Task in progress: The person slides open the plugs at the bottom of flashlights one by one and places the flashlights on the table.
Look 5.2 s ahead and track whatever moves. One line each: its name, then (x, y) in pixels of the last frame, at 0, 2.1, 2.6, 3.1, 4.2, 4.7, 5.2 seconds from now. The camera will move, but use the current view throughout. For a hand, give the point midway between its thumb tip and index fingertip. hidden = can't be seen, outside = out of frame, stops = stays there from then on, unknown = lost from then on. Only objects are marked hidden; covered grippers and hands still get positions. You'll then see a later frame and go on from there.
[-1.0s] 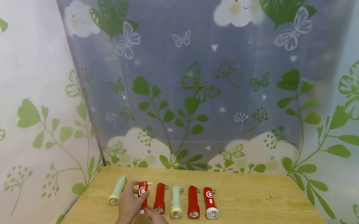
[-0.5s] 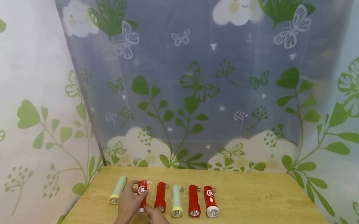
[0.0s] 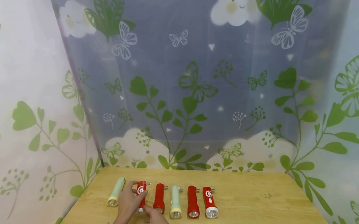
left hand: (144, 183) (144, 185) (145, 187) (145, 186) (132, 173) (123, 181) (121, 183)

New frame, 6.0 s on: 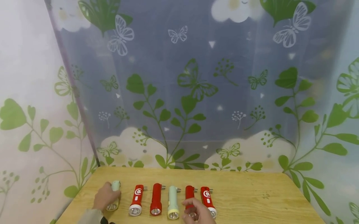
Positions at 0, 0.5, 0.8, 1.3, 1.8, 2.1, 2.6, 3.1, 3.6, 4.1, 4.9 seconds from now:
pale green flashlight with yellow rim: (114, 195) (114, 195) (115, 192) (125, 186) (136, 185) (147, 187) (157, 191) (167, 195) (170, 197) (168, 198) (171, 197)
left hand: (119, 188) (118, 186) (118, 182) (128, 177) (140, 173) (151, 175) (160, 179) (171, 185) (174, 188) stops
right hand: (182, 204) (185, 198) (186, 197) (190, 194) (188, 187) (186, 184) (180, 180) (174, 179) (171, 180) (169, 181) (172, 182)

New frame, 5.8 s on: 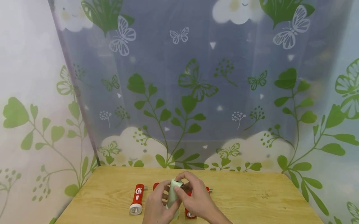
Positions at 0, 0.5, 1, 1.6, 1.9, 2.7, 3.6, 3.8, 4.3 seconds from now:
pale green flashlight with yellow rim: (173, 196) (173, 195) (172, 195) (173, 195) (172, 195) (172, 195) (163, 193) (160, 192) (150, 194)
left hand: (178, 185) (178, 185) (177, 185) (178, 185) (178, 185) (176, 185) (165, 179) (163, 179) (152, 178)
right hand: (175, 181) (175, 180) (174, 180) (175, 180) (175, 181) (174, 180) (174, 177) (172, 180) (156, 199)

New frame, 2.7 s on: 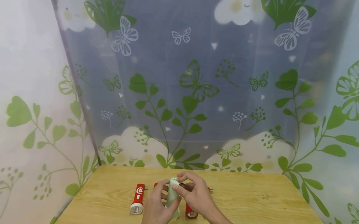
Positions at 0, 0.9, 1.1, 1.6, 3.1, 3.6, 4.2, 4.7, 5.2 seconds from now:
pale green flashlight with yellow rim: (173, 195) (163, 192) (161, 192) (151, 194) (125, 196) (121, 196) stops
left hand: (177, 185) (166, 179) (164, 179) (153, 178) (129, 182) (125, 183) stops
right hand: (175, 180) (175, 176) (173, 180) (156, 199) (126, 210) (121, 208) (119, 208) (117, 208) (116, 211)

